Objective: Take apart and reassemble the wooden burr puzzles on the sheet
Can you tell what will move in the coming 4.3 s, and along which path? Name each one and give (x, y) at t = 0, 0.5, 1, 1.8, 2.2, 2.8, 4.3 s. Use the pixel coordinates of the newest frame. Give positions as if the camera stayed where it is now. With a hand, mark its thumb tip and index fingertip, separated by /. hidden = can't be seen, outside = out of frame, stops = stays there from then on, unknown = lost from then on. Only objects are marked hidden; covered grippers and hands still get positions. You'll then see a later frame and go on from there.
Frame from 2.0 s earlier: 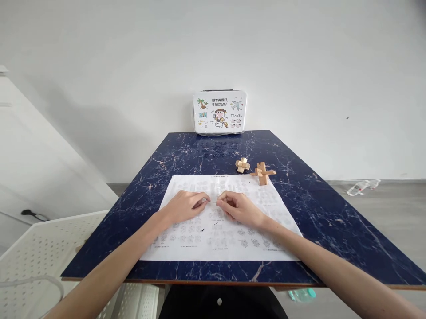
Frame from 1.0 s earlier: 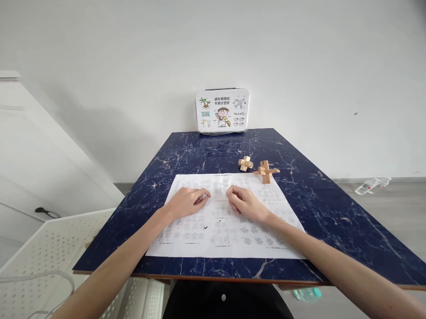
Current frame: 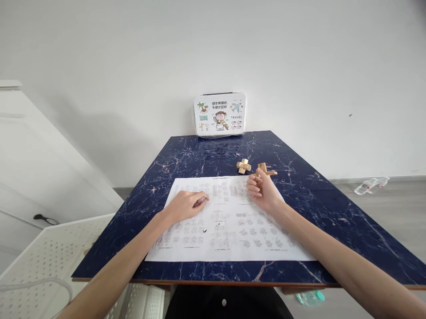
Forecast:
brown flat-slat wooden cross puzzle: (264, 171) (263, 169) (220, 196) (212, 202) stops
left hand: (206, 202)/(208, 202) (204, 202)/(207, 202) (212, 204)/(213, 197) (217, 223)/(217, 184) (217, 225)/(219, 192) stops
right hand: (255, 164)/(256, 179) (253, 166)/(253, 176) (220, 205)/(232, 217) (222, 202)/(220, 205) (220, 206)/(219, 205) (221, 206)/(222, 208) (222, 206)/(221, 208)

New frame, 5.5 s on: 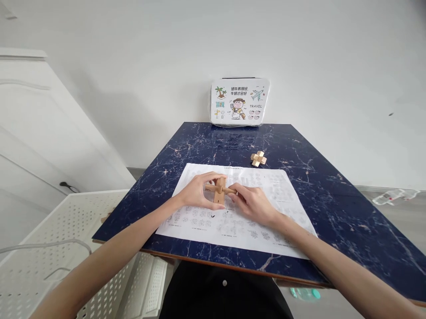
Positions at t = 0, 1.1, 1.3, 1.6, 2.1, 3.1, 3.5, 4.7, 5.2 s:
brown flat-slat wooden cross puzzle: (220, 190) (229, 193) (225, 189) (222, 189) (222, 190) (223, 191) (222, 189) (219, 187) (223, 183)
left hand: (224, 209)/(229, 179) (230, 213)/(234, 173) (230, 209)/(228, 168) (226, 208)/(227, 172) (224, 209)/(227, 177) (226, 206)/(227, 187) (225, 203)/(227, 182) (224, 201)/(228, 180) (222, 185)/(222, 191)
right hand: (232, 194)/(229, 195) (233, 185)/(230, 189) (234, 185)/(230, 186) (232, 189)/(228, 189) (231, 193)/(237, 198) (233, 193)/(232, 195) (233, 191)/(231, 192) (231, 198)/(228, 199) (237, 184)/(235, 192)

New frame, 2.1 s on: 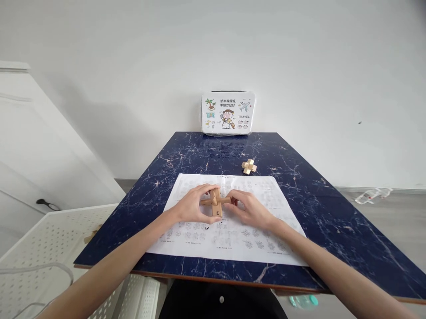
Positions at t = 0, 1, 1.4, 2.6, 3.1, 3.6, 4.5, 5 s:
brown flat-slat wooden cross puzzle: (216, 201) (217, 202) (217, 200) (214, 198) (217, 193) (214, 188) (225, 193) (232, 188)
flat slotted wooden slat: hidden hidden hidden hidden hidden hidden (224, 196) (198, 165)
left hand: (219, 221)/(221, 188) (222, 218)/(221, 198) (220, 215)/(221, 193) (219, 212)/(222, 191) (216, 197)/(216, 202) (212, 193)/(208, 197) (218, 192)/(218, 209) (192, 166)/(196, 182)
right hand: (226, 204)/(232, 209) (227, 204)/(227, 206) (227, 201)/(225, 203) (226, 209)/(223, 211) (231, 195)/(230, 203) (240, 184)/(243, 194) (229, 198)/(224, 199) (243, 181)/(241, 188)

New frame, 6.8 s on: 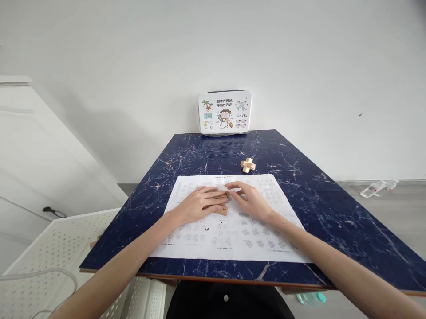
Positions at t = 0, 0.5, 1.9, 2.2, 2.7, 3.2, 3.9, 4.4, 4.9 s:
brown flat-slat wooden cross puzzle: (220, 204) (191, 185) (179, 182) stops
small pale wooden burr puzzle: (248, 166) (248, 166) (210, 190) (213, 197) (215, 199) (216, 197) (216, 194) (216, 200) (216, 202)
left hand: (221, 207)/(230, 201) (194, 184)/(197, 179) (216, 202)/(213, 179) (220, 213)/(217, 190) (221, 214)/(220, 192) (222, 209)/(221, 187) (223, 209)/(223, 188) (222, 215)/(221, 192) (221, 218)/(222, 201)
right hand: (231, 191)/(225, 188) (245, 181)/(241, 176) (224, 204)/(213, 198) (222, 202)/(221, 197) (224, 204)/(222, 199) (224, 203)/(223, 198) (224, 199)/(224, 195) (223, 204)/(223, 201) (225, 208)/(221, 204)

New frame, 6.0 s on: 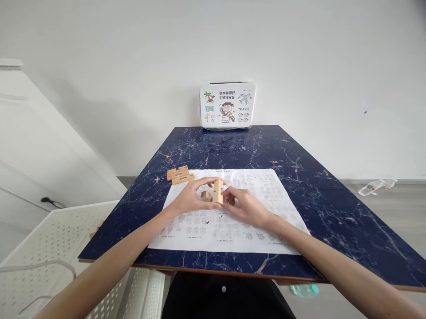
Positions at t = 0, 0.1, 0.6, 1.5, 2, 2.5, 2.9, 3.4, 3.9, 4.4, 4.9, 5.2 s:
small pale wooden burr puzzle: (216, 193) (216, 196) (220, 188) (217, 192) (218, 199) (219, 199) (221, 200) (220, 198) (223, 200) (200, 191) (195, 187) (202, 191)
pale notched wooden block: (218, 191) (213, 184) (196, 182) (194, 182) (192, 181) (192, 181) (192, 181) (192, 181) (192, 181) hidden hidden hidden
left hand: (222, 206)/(224, 182) (218, 193)/(216, 173) (205, 186)/(194, 179) (220, 199)/(213, 196) (221, 204)/(212, 204) (221, 204)/(212, 205) (223, 203)/(215, 204) (223, 202)/(217, 202) (223, 204)/(218, 201) (202, 193)/(195, 195) (204, 191)/(205, 182) (211, 198)/(209, 194)
right hand: (221, 203)/(223, 201) (222, 202)/(223, 200) (227, 192)/(229, 192) (225, 192)/(227, 194) (221, 194)/(229, 199) (221, 194)/(230, 200) (222, 193)/(231, 198) (224, 192)/(232, 199) (232, 180)/(236, 189) (225, 192)/(221, 191) (221, 205)/(212, 193) (222, 203)/(214, 193)

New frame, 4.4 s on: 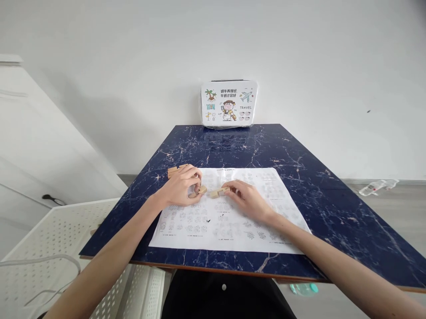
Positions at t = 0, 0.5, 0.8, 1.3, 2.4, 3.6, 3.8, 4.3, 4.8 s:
small pale wooden burr puzzle: (200, 190) (196, 185) (203, 189) (194, 185) (186, 183) stops
left hand: (202, 192)/(195, 193) (204, 189)/(205, 181) (212, 197)/(210, 192) (202, 187)/(198, 184) (180, 166)/(177, 167) (184, 169)/(175, 163) stops
right hand: (226, 190)/(222, 189) (222, 204)/(212, 191) (223, 202)/(215, 191) (224, 200)/(217, 192) stops

